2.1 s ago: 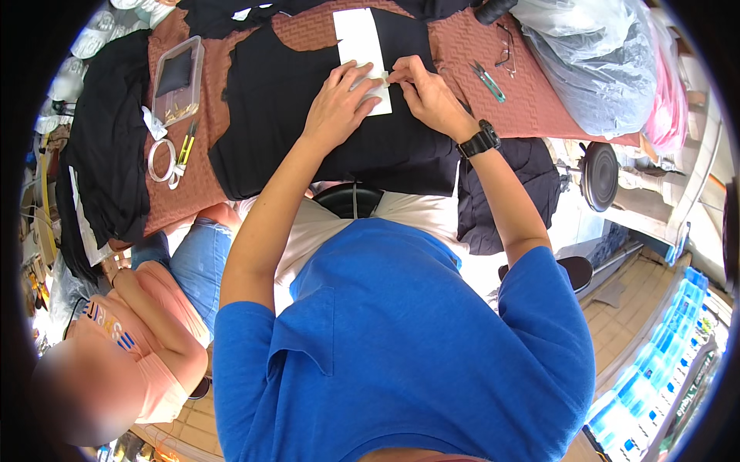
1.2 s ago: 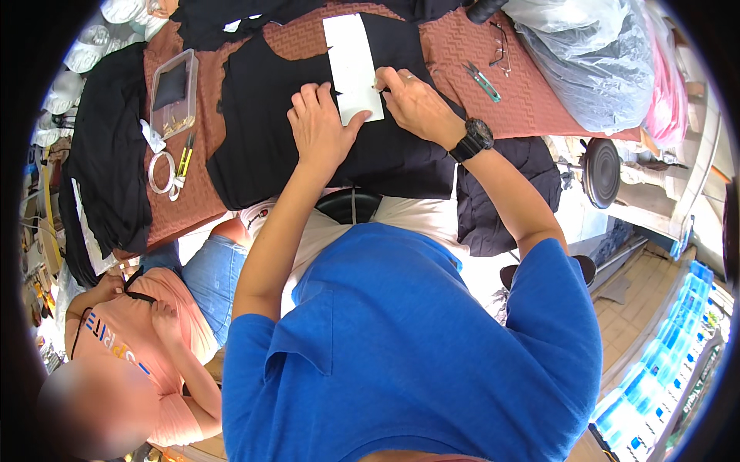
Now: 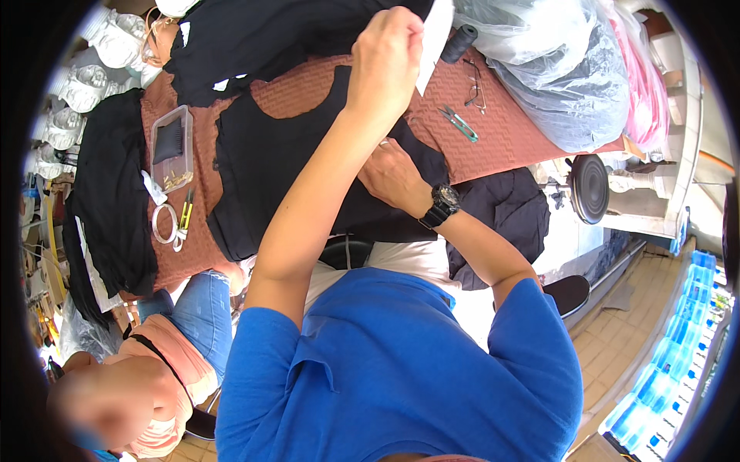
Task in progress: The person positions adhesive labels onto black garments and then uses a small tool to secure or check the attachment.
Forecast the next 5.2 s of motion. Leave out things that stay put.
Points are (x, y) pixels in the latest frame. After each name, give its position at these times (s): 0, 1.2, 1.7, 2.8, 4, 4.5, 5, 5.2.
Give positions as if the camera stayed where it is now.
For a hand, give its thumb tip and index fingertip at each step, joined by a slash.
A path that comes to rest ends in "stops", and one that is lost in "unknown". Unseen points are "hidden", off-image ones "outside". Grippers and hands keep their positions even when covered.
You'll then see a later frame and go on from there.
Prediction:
black sleeveless garment: (318, 167) (318, 167) (318, 167) (318, 167) (318, 167) (318, 167) (334, 175) (323, 140)
small gold label with tape: hidden (359, 138) (359, 138) (359, 138) (359, 138) (359, 138) (352, 139) (305, 64)
left hand: (418, 31)/(417, 23) (342, 148)/(360, 134) (367, 167)/(366, 141) (365, 167)/(363, 139) (360, 279)/(361, 278) (292, 153)/(288, 140) (308, 122)/(294, 128) (253, 52)/(234, 78)
right hand: (363, 165)/(358, 148) (353, 192)/(355, 165) (383, 156)/(379, 132) (420, 87)/(428, 93) (678, 194)/(676, 202) (459, 136)/(456, 138) (388, 120)/(393, 123) (373, 31)/(375, 35)

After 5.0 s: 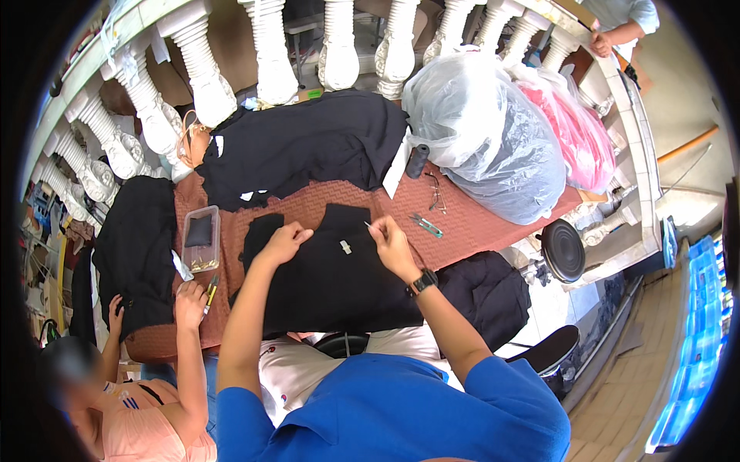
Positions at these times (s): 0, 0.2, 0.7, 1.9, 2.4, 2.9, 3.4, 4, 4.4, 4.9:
black sleeveless garment: (333, 277) (324, 243) (306, 224) (320, 271) (317, 267) stops
small gold label with tape: (346, 246) (312, 185) (298, 175) (316, 281) (315, 262) (318, 267) (317, 270) (320, 274) stops
left hand: (312, 233)/(301, 238) (276, 172)/(262, 190) (253, 164)/(259, 157) (306, 281)/(320, 267) (300, 266)/(309, 233) (319, 270)/(308, 240) (320, 272)/(308, 242) (321, 277)/(311, 245) stops
right hand: (372, 229)/(375, 231) (355, 161)/(356, 164) (355, 153)/(359, 155) (597, 275)/(594, 270) (344, 245)/(339, 243) (335, 274)/(323, 268) (338, 277)/(325, 269) stops

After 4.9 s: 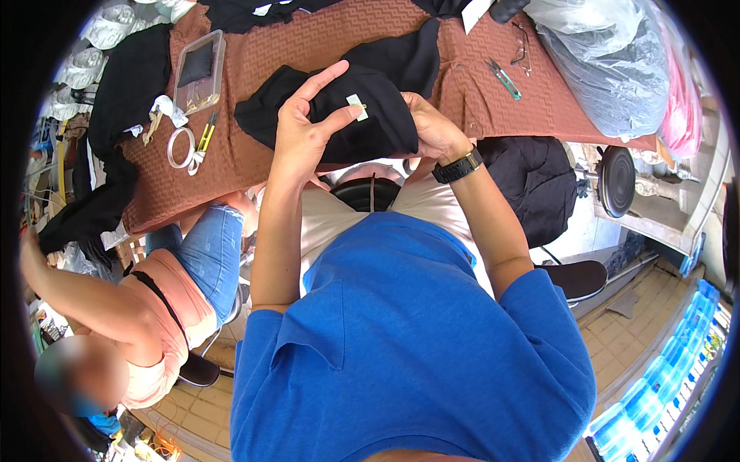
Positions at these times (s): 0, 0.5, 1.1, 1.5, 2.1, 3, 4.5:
left hand: (360, 114)/(351, 68) (359, 112)/(348, 71) (360, 106)/(345, 65) (346, 106)/(332, 65) (356, 103)/(341, 58) (351, 106)/(331, 61) (354, 108)/(337, 61)
right hand: (386, 117)/(367, 104) (380, 107)/(368, 91) (379, 84)/(378, 80) unknown

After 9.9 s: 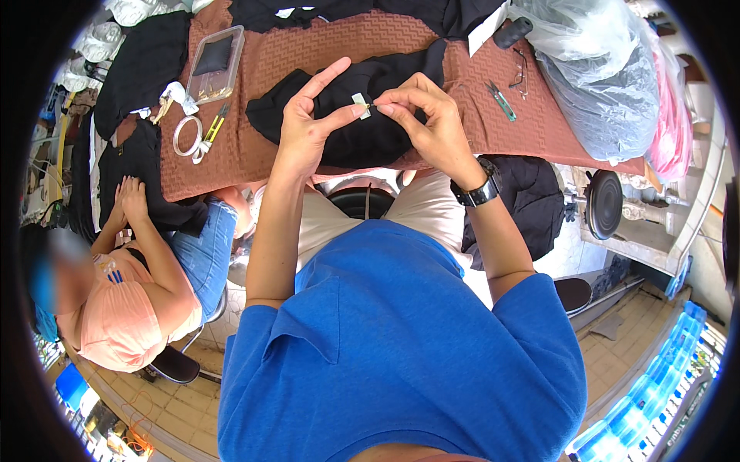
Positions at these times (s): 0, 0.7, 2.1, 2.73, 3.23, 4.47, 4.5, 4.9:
sewing needle with thread: (372, 105) (372, 107) (388, 93) (371, 101) (372, 102) (381, 96) (379, 97) (372, 101)
right hand: (385, 109)/(379, 101) (384, 110)/(378, 102) (399, 98)/(396, 91) (384, 106)/(379, 99) (384, 106)/(379, 99) (391, 99)/(387, 91) (390, 100)/(387, 93) (384, 106)/(379, 98)

